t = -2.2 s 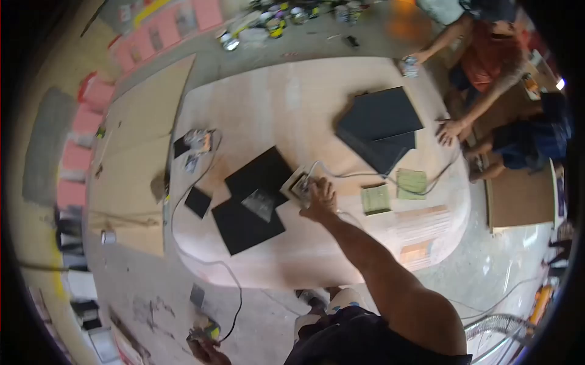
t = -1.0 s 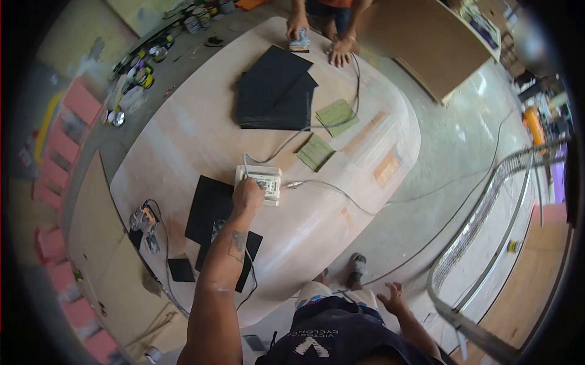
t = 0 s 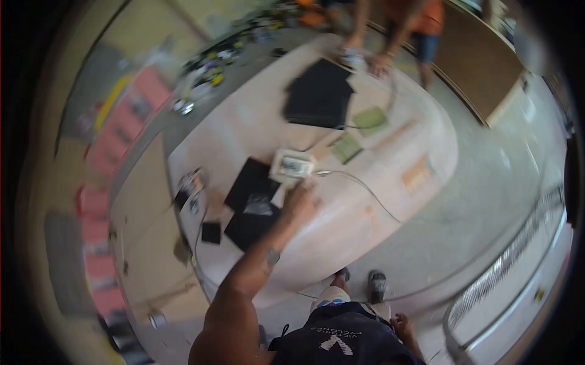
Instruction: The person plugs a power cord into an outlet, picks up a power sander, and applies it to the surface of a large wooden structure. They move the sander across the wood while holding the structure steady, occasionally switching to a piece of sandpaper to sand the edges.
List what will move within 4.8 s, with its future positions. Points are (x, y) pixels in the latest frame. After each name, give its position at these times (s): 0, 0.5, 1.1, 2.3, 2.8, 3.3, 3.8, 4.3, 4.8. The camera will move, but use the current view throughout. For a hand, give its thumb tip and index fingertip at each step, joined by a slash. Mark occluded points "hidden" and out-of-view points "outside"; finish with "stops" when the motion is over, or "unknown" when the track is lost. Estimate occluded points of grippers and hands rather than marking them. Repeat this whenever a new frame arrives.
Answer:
small black sandpaper piece with green backing: (211, 233) (211, 233) (211, 233) (211, 233) (211, 233) (217, 229) (228, 238) (204, 211) (201, 215)
small black sandpaper square: (181, 199) (181, 199) (181, 199) (181, 199) (181, 199) (181, 199) (187, 195) (172, 191) (171, 199)
left hand: (321, 201)/(314, 185) outside outside (157, 321)/(160, 321) (155, 280)/(157, 281) (164, 224)/(167, 218) (186, 200)/(183, 189) (170, 194)/(173, 193) (169, 198)/(170, 201)
right hand: (390, 320)/(396, 314) (417, 281)/(421, 272) (355, 336)/(358, 330) (216, 292)/(221, 290) (203, 263)/(210, 259) (215, 231)/(228, 231) (223, 238)/(231, 241) (197, 209)/(209, 207) (192, 212)/(201, 215)

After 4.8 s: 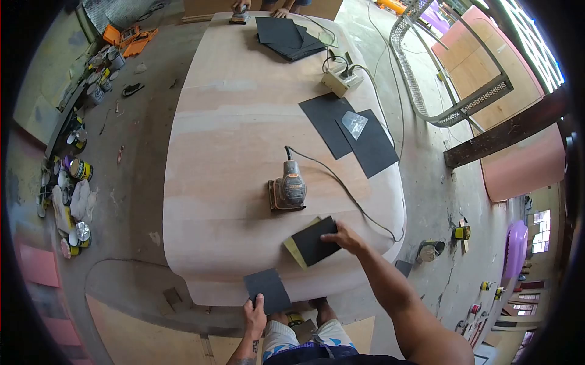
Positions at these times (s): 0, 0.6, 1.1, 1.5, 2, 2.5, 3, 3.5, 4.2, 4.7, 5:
corded palm sander: (289, 189) (289, 189) (286, 191) (289, 196) (342, 229) (342, 216) (342, 217) (344, 216) (289, 225) (181, 215) (204, 224)
small black sandpaper piece with green backing: (314, 242) (346, 175) (320, 124) stops
left hand: (262, 296)/(263, 300) (283, 249)/(298, 248) (226, 296)/(228, 305) (223, 287)/(219, 284) (240, 261)/(219, 250) (287, 250)/(242, 222) (290, 247)/(243, 221) (288, 249)/(243, 222) (159, 232)/(169, 240) (153, 237)/(152, 245) (151, 239)/(149, 246)
right hand: (321, 237)/(324, 228) (370, 179)/(362, 163) (301, 202)/(273, 194) (302, 203)/(276, 191) (359, 228)/(353, 221) (345, 220)/(351, 198) (352, 227)/(349, 204) (343, 224)/(347, 201) (282, 240)/(281, 209) (168, 225)/(163, 204) (198, 236)/(184, 217)

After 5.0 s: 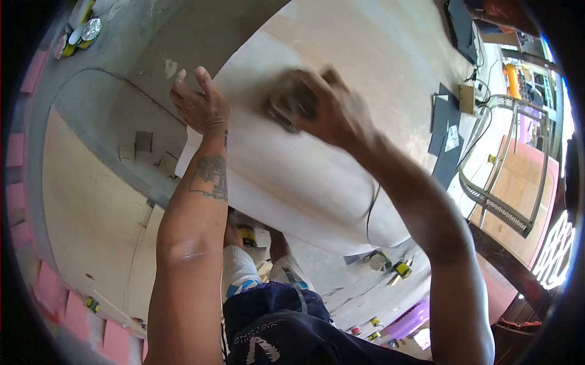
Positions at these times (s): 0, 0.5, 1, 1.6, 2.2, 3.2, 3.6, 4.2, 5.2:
corded palm sander: (292, 100) (274, 74) (266, 75) (267, 72) (260, 36) (238, 28) (231, 34) (262, 10) (230, 26)
left hand: (200, 67)/(182, 75) (195, 67)/(178, 76) (192, 70)/(178, 76) (174, 90)/(179, 88) (187, 105)/(194, 110) (187, 104)/(196, 107) (185, 106)/(197, 107) (187, 106)/(198, 110) (182, 103)/(192, 106)
right hand: (295, 116)/(296, 77) (271, 81)/(282, 46) (266, 82)/(274, 43) (274, 78)/(278, 41) (266, 37)/(277, 6) (241, 31)/outside (233, 37)/(247, 3) (261, 10)/outside (234, 31)/outside

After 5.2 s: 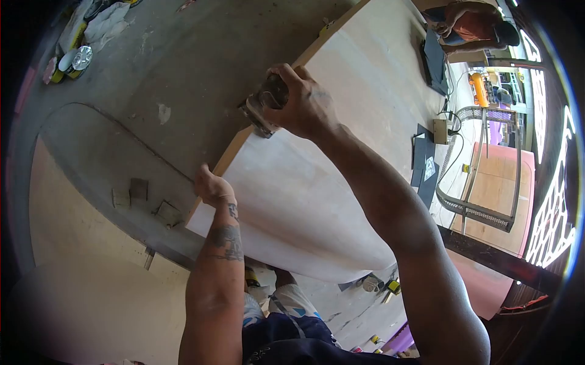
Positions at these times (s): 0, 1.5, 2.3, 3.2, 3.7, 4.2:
corded palm sander: (266, 103) (340, 160) (324, 154) (272, 111) (298, 147) (324, 165)
left hand: (202, 165)/(207, 165) (232, 165)/(208, 178) stops
right hand: (270, 109)/(275, 74) (343, 173)/(349, 142) (332, 163)/(333, 133) (273, 109)/(278, 78) (308, 152)/(303, 121) (333, 176)/(332, 144)

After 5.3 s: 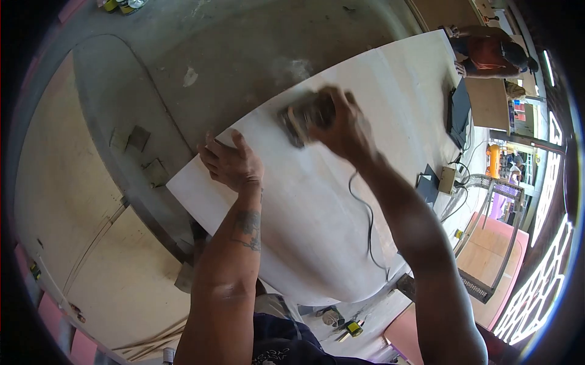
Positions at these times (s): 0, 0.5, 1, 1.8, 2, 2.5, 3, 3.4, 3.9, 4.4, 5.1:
corded palm sander: (306, 116) (312, 78) (306, 103) (289, 87) (308, 143) (299, 82) (369, 239) (360, 206) (334, 148) (373, 250) (361, 230)
right hand: (307, 121)/(323, 92) (312, 76)/(330, 51) (310, 106)/(327, 79) (287, 88)/(306, 56) (307, 148)/(325, 119) (289, 84)/(307, 55) (365, 257)/(379, 236) (356, 227)/(366, 202) (331, 160)/(341, 130) (374, 254)/(391, 251) (347, 243)/(373, 233)

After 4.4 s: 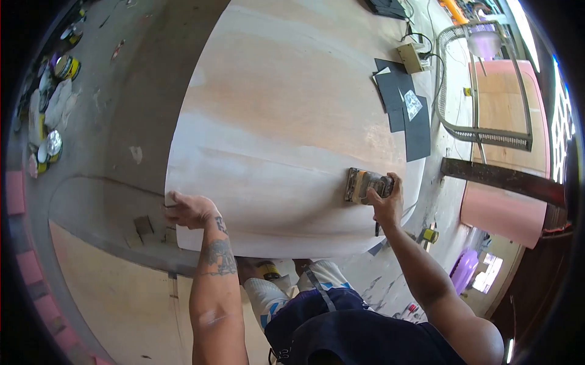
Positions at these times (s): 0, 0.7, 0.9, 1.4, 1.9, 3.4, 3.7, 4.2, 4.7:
corded palm sander: (367, 187) (331, 185) (360, 186) (288, 156) (389, 206) (357, 213) (287, 200) (181, 174) (365, 211)
left hand: (171, 192)/(168, 206) (176, 191)/(168, 199) (176, 193)/(169, 199) (178, 191)/(168, 200) (178, 191)/(171, 197) (184, 180)/(157, 194) (183, 186)/(159, 195) (159, 138)/(151, 117) (384, 195)/(375, 197)
right hand: (370, 191)/(388, 175) (325, 208)/(350, 176) (356, 199)/(379, 178) (275, 180)/(292, 140) (391, 210)/(406, 202) (367, 231)/(362, 212) (302, 220)/(286, 193) (177, 186)/(164, 147) (357, 223)/(359, 200)

